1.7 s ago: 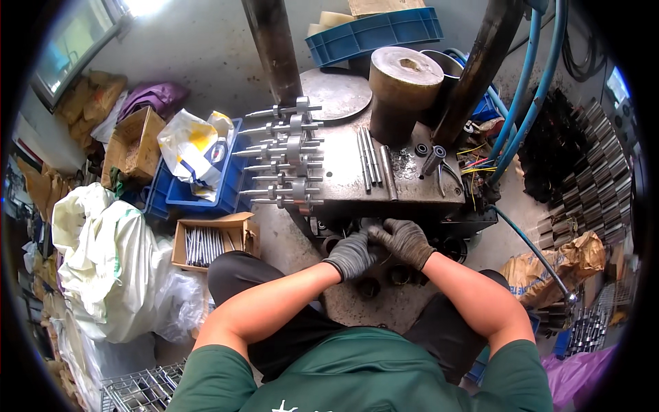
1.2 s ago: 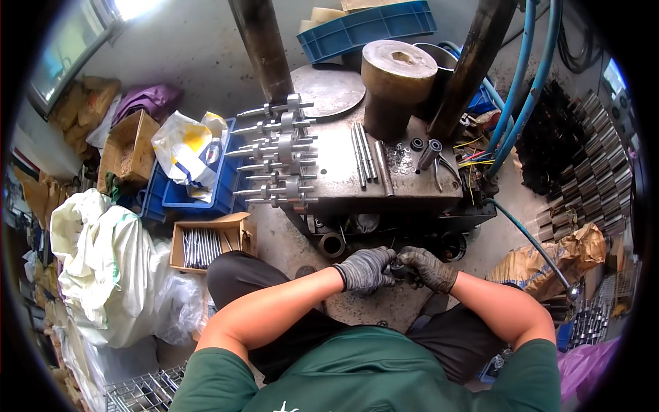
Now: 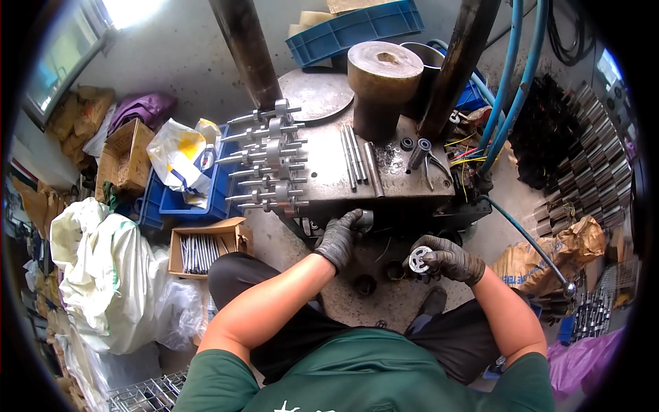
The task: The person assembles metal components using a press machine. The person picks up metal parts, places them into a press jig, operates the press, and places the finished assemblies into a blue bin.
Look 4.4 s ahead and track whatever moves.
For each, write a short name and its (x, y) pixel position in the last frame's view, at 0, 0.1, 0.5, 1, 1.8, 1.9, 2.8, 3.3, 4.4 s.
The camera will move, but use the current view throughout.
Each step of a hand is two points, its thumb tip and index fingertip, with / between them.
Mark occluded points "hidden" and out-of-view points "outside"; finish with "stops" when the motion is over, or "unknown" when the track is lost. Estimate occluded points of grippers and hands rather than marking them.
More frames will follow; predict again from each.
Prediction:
steel sleeve tube: (374, 169) (374, 169) (374, 169) (374, 169) (373, 166) (374, 166) (375, 150) (319, 46) outside
blue press lever with knob: (531, 238) (531, 238) (531, 238) (531, 238) (531, 238) (531, 238) (527, 234) (548, 207) (530, 227)
round slotted metal rotor: (420, 260) (421, 249) (425, 229) (406, 211) (404, 47) (397, 48) (391, 54) stops
thin steel shaft: hidden hidden (435, 264) (404, 242) (395, 216) (394, 215) (389, 217) (367, 71) hidden
left hand: (359, 209)/(359, 215) (357, 211)/(358, 215) (366, 215)/(363, 214) (415, 257)/(418, 248) (407, 225)/(407, 227) (406, 220)/(406, 220) (394, 220)/(396, 212) (374, 80)/(364, 48) (377, 33)/(374, 22)
right hand: (425, 258)/(413, 253) (431, 246)/(414, 241) (441, 221)/(415, 213) (409, 219)/(409, 201) (399, 59)/(410, 36) (391, 57)/(400, 38) (536, 276)/(542, 253) (573, 174)/(589, 145) (540, 267)/(543, 247)

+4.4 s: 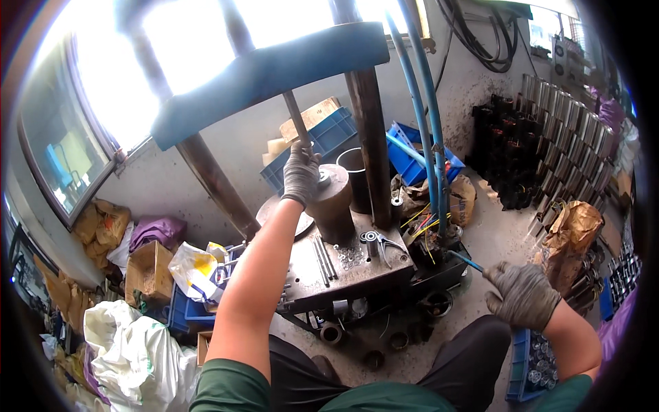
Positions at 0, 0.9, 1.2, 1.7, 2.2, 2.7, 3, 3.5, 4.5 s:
steel sleeve tube: (295, 115) (302, 116) (302, 120) (307, 118) (306, 113) (306, 122) (306, 124) (305, 128) (305, 130)
blue press lever with knob: (475, 266) (473, 284) (474, 285) (479, 229) (477, 284) (477, 287) (476, 285) (478, 280) (478, 273)
left hand: (316, 157)/(311, 148) (317, 155)/(318, 154) (317, 153)/(317, 151) (324, 159)/(325, 153) (323, 159)/(323, 154) (325, 157)/(324, 157) (314, 152)/(316, 152) stops
right hand: (491, 294)/(492, 276) (484, 335)/(491, 328) (486, 334)/(491, 327) (491, 173)/(486, 164) (484, 342)/(493, 333) (484, 340)/(493, 337) (485, 338)/(493, 333) (494, 330)/(492, 322) (501, 312)/(496, 296)

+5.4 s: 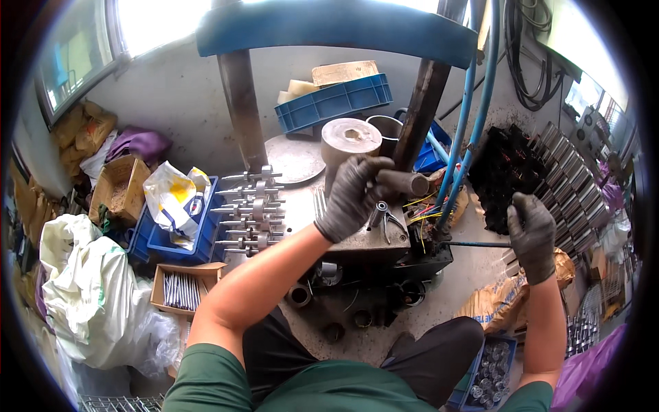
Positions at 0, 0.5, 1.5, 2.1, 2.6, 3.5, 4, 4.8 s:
steel sleeve tube: (399, 181) (341, 227) stops
blue press lever with knob: (486, 244) (489, 274) stops
round slotted metal rotor: (362, 237) (361, 280) (292, 259) (258, 230) stops
thin steel shaft: hidden (357, 275) (265, 249) (246, 231) stops
thin steel shaft: (320, 218) (320, 218) (320, 218) (320, 218) (320, 218) (361, 271) (342, 273) (335, 271)
left hand: (389, 178)/(386, 167) (353, 248)/(359, 254) (251, 237)/(265, 236) (246, 256)/(255, 255) (325, 256)/(325, 243) (327, 272)/(324, 284) (324, 258)/(324, 266) (322, 254)/(326, 268)
right hand: (515, 208)/(518, 197) (423, 267)/(424, 254) (392, 266)/(390, 258) (370, 279)/(367, 271) (359, 268)/(356, 260) (361, 279)/(358, 271) (346, 278)/(351, 270) (344, 276)/(345, 270)

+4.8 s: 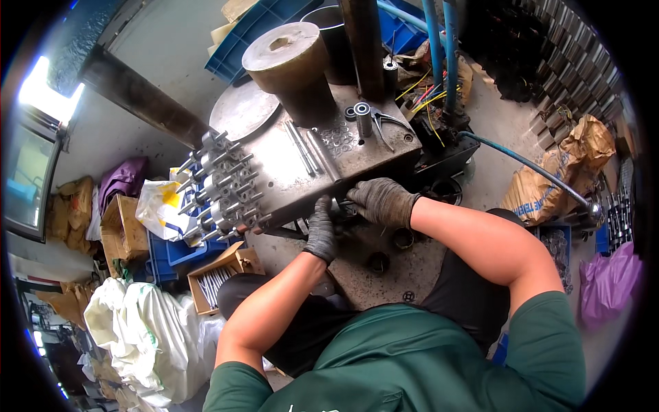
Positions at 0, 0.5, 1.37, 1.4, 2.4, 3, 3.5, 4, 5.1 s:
round slotted metal rotor: (338, 208) (336, 203) (395, 261) (397, 263) (437, 168) (417, 177) (404, 184) (388, 190) (278, 38)
round slotted metal rotor: hidden hidden hidden hidden (366, 242) (341, 218) (332, 206) stops
thin steel shaft: (348, 203) (347, 200) (424, 238) (426, 240) (417, 232) (418, 224) (414, 227) (392, 231) (380, 211)
left hand: (323, 191)/(335, 205) (326, 190)/(337, 202) (402, 285)/(407, 260) (405, 288)/(412, 264) (392, 247)/(395, 233) (338, 191)/(348, 206) (346, 197)/(349, 207) (393, 237)/(395, 218) (407, 222)/(406, 213)
right hand: (356, 208)/(356, 199) (346, 207)/(352, 197) (403, 279)/(389, 246) (404, 282)/(390, 248) (465, 158)/(416, 164) (428, 184)/(408, 158) (421, 184)/(399, 161) (395, 201)/(388, 171) (300, 34)/(301, 20)

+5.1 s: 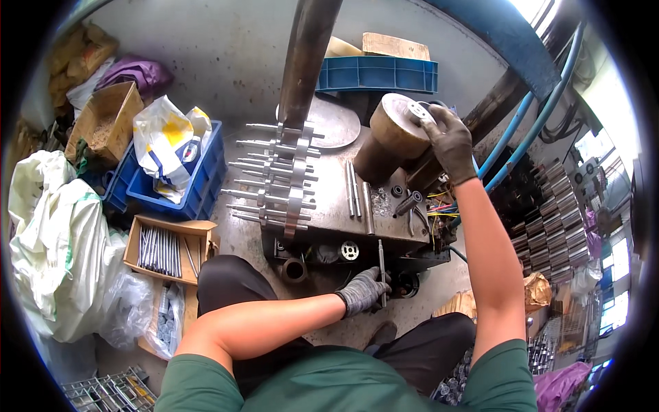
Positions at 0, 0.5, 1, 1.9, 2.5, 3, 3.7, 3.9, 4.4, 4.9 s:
steel sleeve tube: (368, 209) (368, 209) (368, 209) (368, 209) (368, 209) (365, 203) (338, 48) (344, 31) (400, 31) (413, 40)
blue press lever with knob: (460, 255) (460, 255) (460, 255) (460, 255) (460, 255) (488, 280) (519, 249) (514, 240) (510, 241) (478, 277)
thin steel shaft: (382, 272) (385, 273) (387, 271) (386, 280) (366, 268) (366, 252) (394, 105) (388, 88) (396, 93) (405, 82)
small metal retaining ring: hidden hidden (394, 239) (391, 259) (365, 259) (365, 237) (383, 90) hidden hidden hidden
left hand: (389, 289)/(389, 283) (389, 287)/(389, 283) (387, 287)/(388, 278) (386, 295)/(385, 286) (375, 277)/(375, 273) (372, 257)/(370, 252) (396, 94)/(387, 75) (388, 74)/(382, 60) (403, 77)/(406, 66) (410, 88)/(408, 78)
right hand: (424, 121)/(429, 110) (410, 207)/(415, 195) (401, 247)/(395, 235) (394, 254)/(382, 253) (404, 260)/(401, 248) (516, 299)/(518, 291) (549, 207)/(570, 192) (541, 184)/(544, 182) (538, 197)/(537, 192) (498, 314)/(501, 296)

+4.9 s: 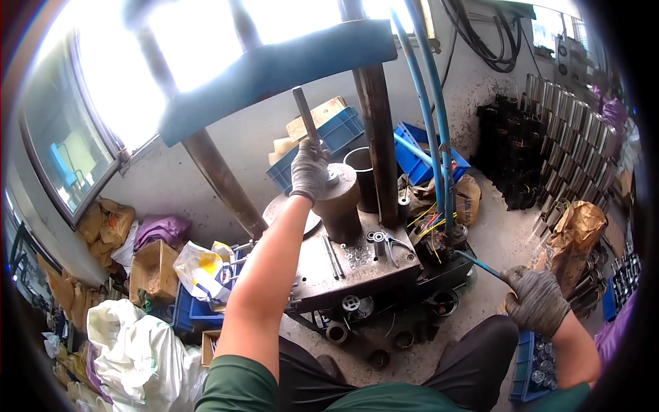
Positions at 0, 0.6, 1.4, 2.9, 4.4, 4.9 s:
steel sleeve tube: (306, 113) (310, 113) (316, 117) (318, 116) (319, 126) (320, 125)
blue press lever with knob: (484, 267) (480, 282) (480, 280) (484, 281) (483, 277) (476, 227)
left hand: (325, 153)/(320, 146) (327, 149)/(327, 148) (331, 151)/(333, 153) stops
right hand: (511, 297)/(508, 276) (492, 336)/(500, 332) (499, 325)/(501, 316) (499, 331)/(501, 325) (501, 324)/(500, 312) (485, 161)/(486, 152)

